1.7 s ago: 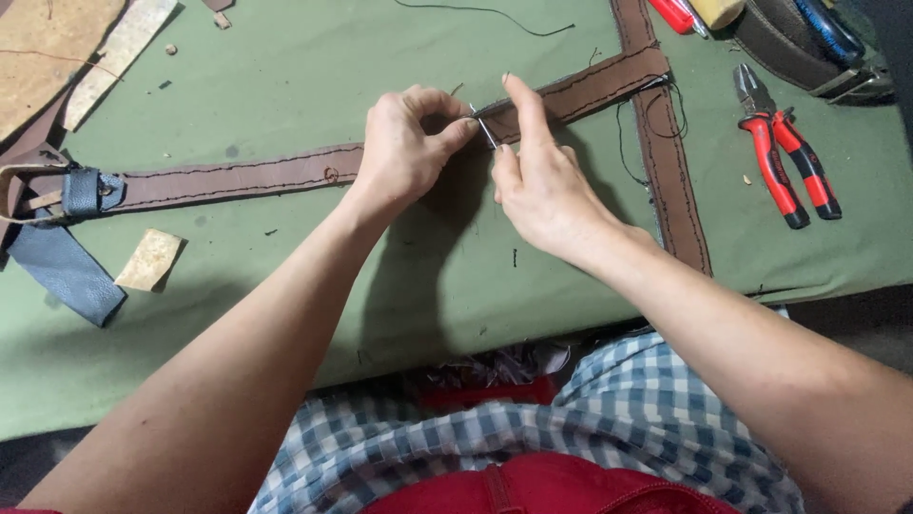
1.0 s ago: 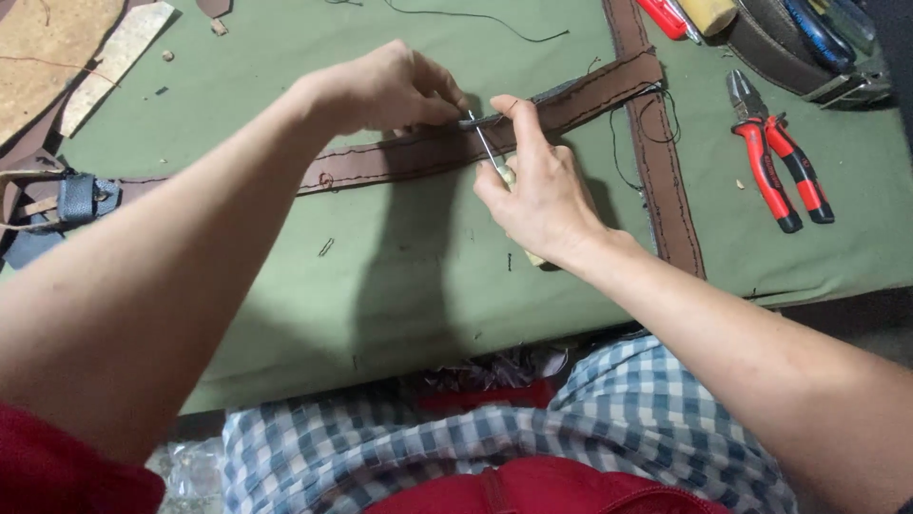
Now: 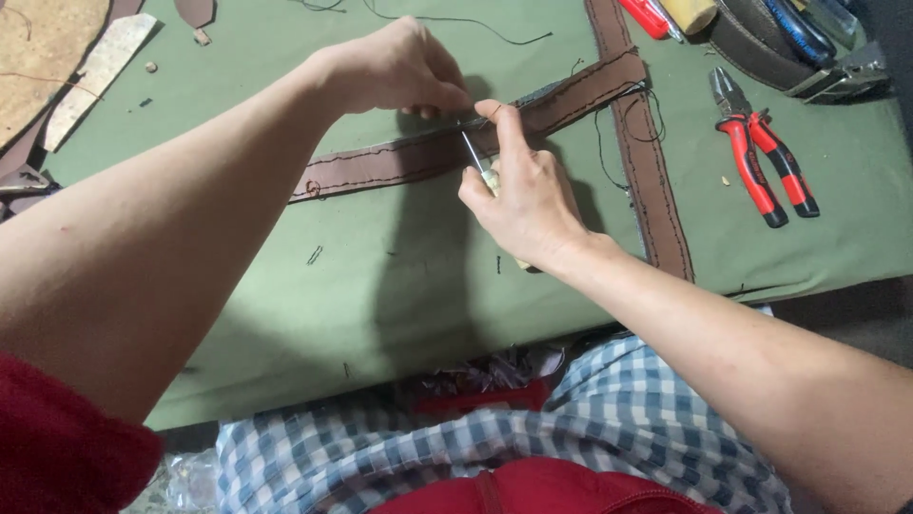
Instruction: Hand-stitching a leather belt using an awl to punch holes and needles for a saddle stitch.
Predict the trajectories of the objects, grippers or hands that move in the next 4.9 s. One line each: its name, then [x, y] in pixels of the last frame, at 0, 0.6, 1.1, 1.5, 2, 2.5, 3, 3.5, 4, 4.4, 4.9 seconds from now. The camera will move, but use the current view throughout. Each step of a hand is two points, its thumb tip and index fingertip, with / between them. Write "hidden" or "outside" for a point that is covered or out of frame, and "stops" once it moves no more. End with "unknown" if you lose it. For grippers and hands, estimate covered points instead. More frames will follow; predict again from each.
awl with pale wooden handle: [491, 180] [493, 179] [480, 166] [476, 157] [492, 173] [489, 173] [487, 196] [486, 199] [487, 200] [485, 184] [512, 174]
left hand: [465, 104]/[460, 109] [434, 116]/[415, 133] [417, 119]/[421, 132] [419, 117]/[420, 130] [418, 108]/[409, 126] [396, 114]/[392, 127] [398, 109]/[392, 128] [375, 112]/[380, 115] [450, 129]/[449, 125] [438, 131]/[440, 125] [436, 129]/[444, 131]
right hand: [475, 173]/[477, 115] [466, 166]/[491, 94] [477, 161]/[468, 142] [472, 158]/[458, 138] [469, 143]/[461, 114] [473, 147]/[461, 112] [480, 159]/[464, 111] [478, 168]/[461, 116] [477, 157]/[462, 121] [471, 153]/[463, 124] [485, 141]/[463, 121]

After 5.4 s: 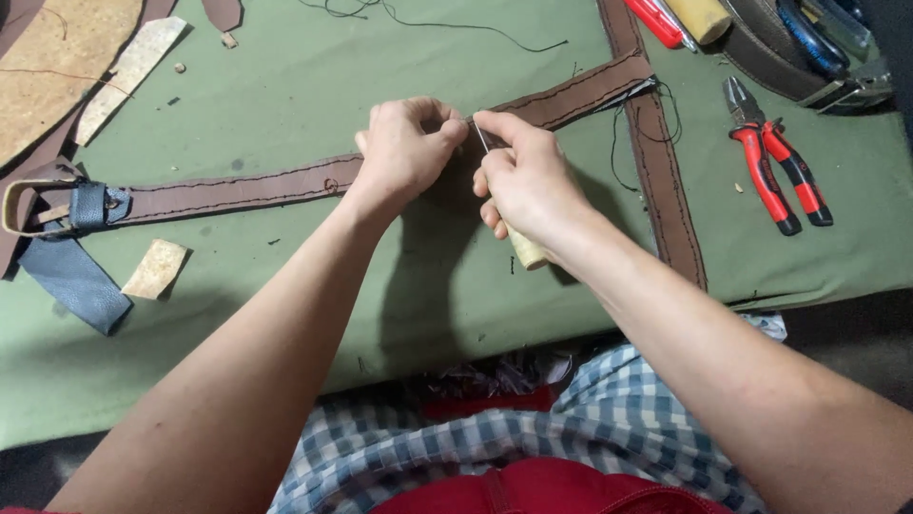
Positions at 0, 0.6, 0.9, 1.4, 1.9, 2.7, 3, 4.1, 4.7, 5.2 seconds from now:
brown leather belt with buckle: [340, 174] [325, 178] [321, 178] [329, 175] [329, 176] [333, 175] stops
awl with pale wooden handle: [506, 203] [528, 172] [522, 155] [519, 169] [516, 177] [524, 171] [522, 169] [520, 174] stops
right hand: [492, 157]/[477, 120] [487, 125]/[480, 118] [467, 114]/[479, 129] [484, 137]/[491, 137] [475, 134]/[487, 139] [471, 124]/[483, 132] [477, 136]/[492, 132] [484, 140]/[488, 140] [486, 141]/[488, 138] [472, 131]/[478, 138]

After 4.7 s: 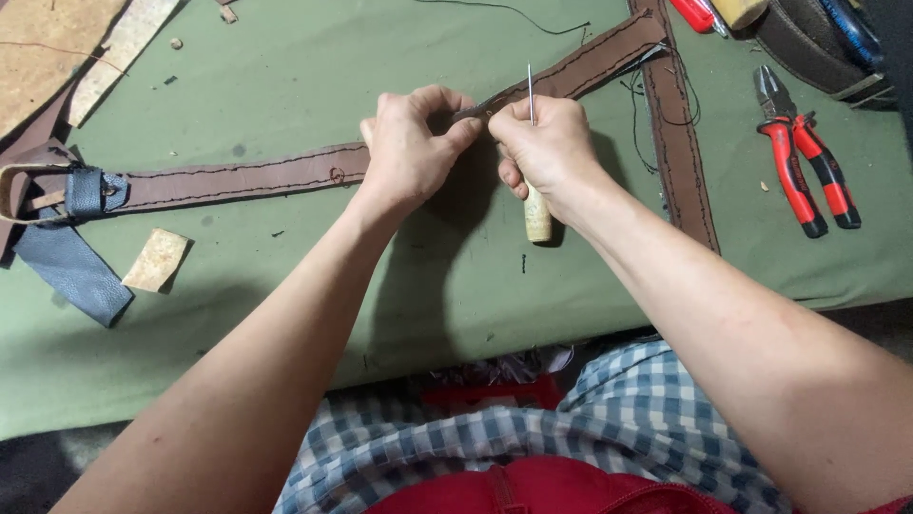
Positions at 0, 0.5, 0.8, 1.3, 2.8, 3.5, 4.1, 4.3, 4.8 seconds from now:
right hand: [501, 132]/[504, 129] [486, 121]/[493, 129] [497, 133]/[502, 128] [485, 119]/[493, 124] [478, 122]/[497, 126] [483, 124]/[498, 123] [482, 120]/[495, 121] [487, 129]/[496, 127] [489, 131]/[500, 131]

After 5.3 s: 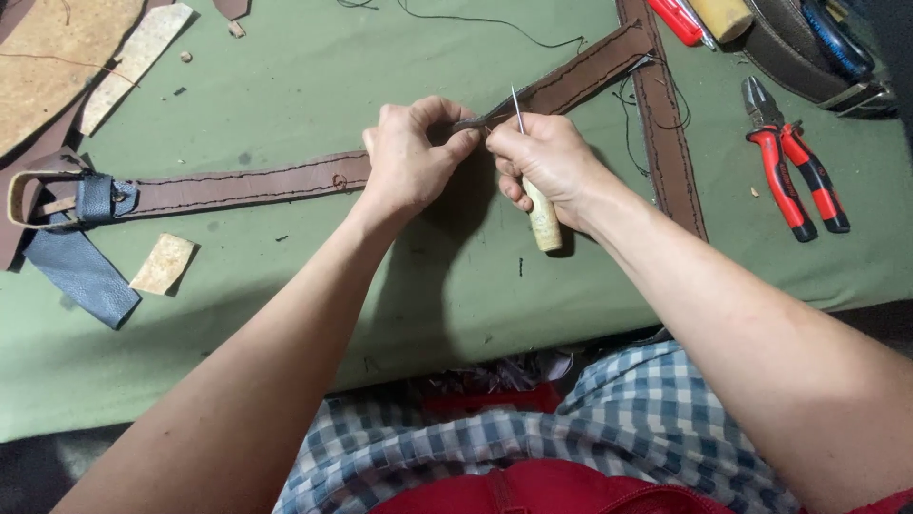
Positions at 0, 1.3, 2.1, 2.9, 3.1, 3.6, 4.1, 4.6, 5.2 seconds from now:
awl with pale wooden handle: [534, 183] [541, 181] hidden [724, 101] stops
thin brown stitching thread: [484, 131] hidden [477, 104] [466, 95] [480, 98] [473, 89] stops
left hand: [476, 134]/[476, 122] [491, 132]/[493, 123] [467, 108]/[468, 121] [468, 107]/[466, 118] [476, 102]/[478, 116] [483, 97]/[480, 113] [471, 100]/[471, 116] [473, 97]/[471, 117] [475, 111]/[475, 117]
right hand: [487, 143]/[498, 143] [483, 150]/[502, 148] [644, 81]/[650, 48] [490, 95]/[495, 106] [498, 66]/[518, 82] [473, 74]/[494, 84] [484, 112]/[482, 108] [487, 99]/[491, 105] [485, 96]/[486, 97]

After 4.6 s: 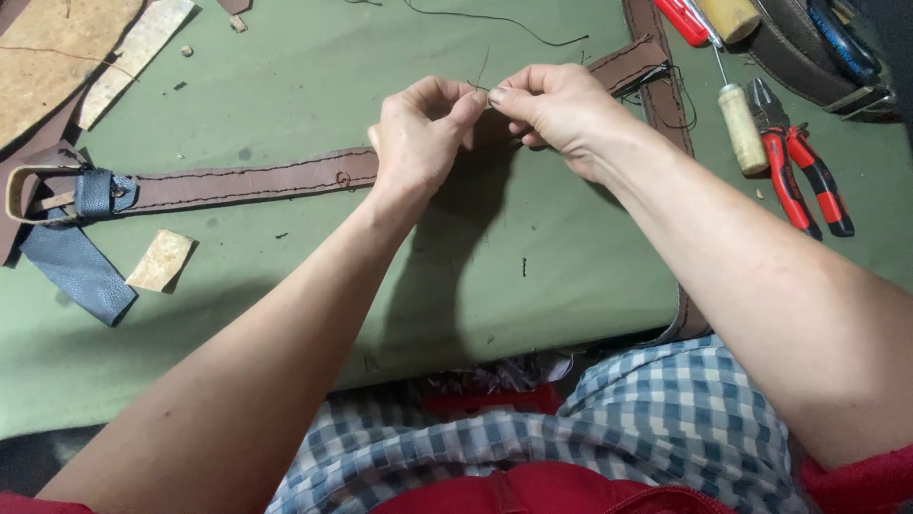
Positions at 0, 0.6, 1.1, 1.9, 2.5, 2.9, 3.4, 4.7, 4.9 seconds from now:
thin brown stitching thread: [482, 86] [480, 89] [495, 81] [522, 76] [500, 88] [502, 89] [501, 96] [490, 108] [488, 95]
left hand: [481, 94]/[479, 114] [482, 108]/[481, 115] [485, 102]/[476, 112] [504, 72]/[507, 79] [461, 93]/[488, 79] [506, 98]/[492, 111] [492, 100]/[487, 115] [474, 101]/[485, 113] [481, 97]/[494, 86]

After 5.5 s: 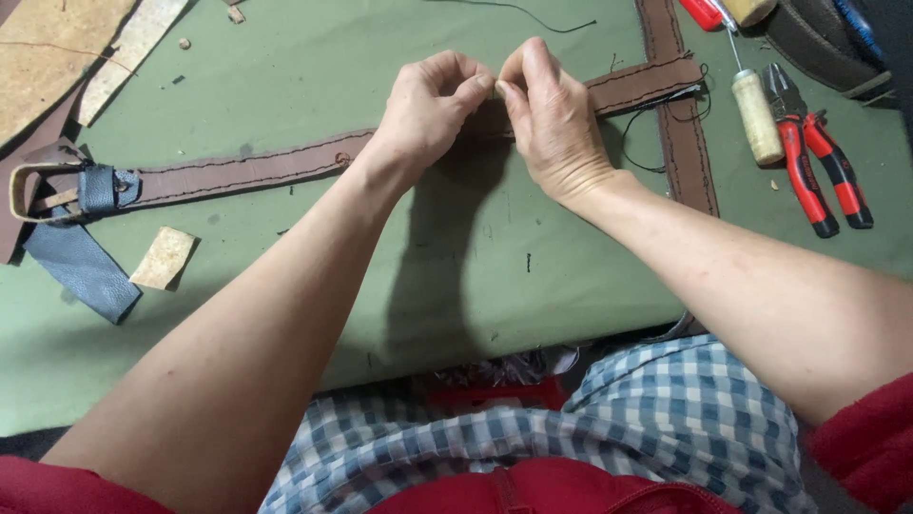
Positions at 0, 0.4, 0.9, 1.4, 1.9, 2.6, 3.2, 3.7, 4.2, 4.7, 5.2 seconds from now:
left hand: [489, 76]/[487, 93] [461, 84]/[461, 100] [445, 98]/[452, 100] [449, 97]/[454, 96] [485, 69]/[492, 73] [486, 95]/[485, 102] [501, 94]/[487, 105] [496, 93]/[491, 103] [487, 93]/[491, 107] [480, 99]/[487, 108] [482, 94]/[482, 107]
right hand: [505, 84]/[512, 83] [533, 97]/[542, 102] [535, 84]/[543, 89] [508, 79]/[511, 86] [497, 87]/[499, 90] [500, 80]/[502, 89] [499, 77]/[501, 86] [510, 97]/[504, 84] [506, 106]/[502, 80] [498, 101]/[501, 92] [503, 103]/[502, 80]

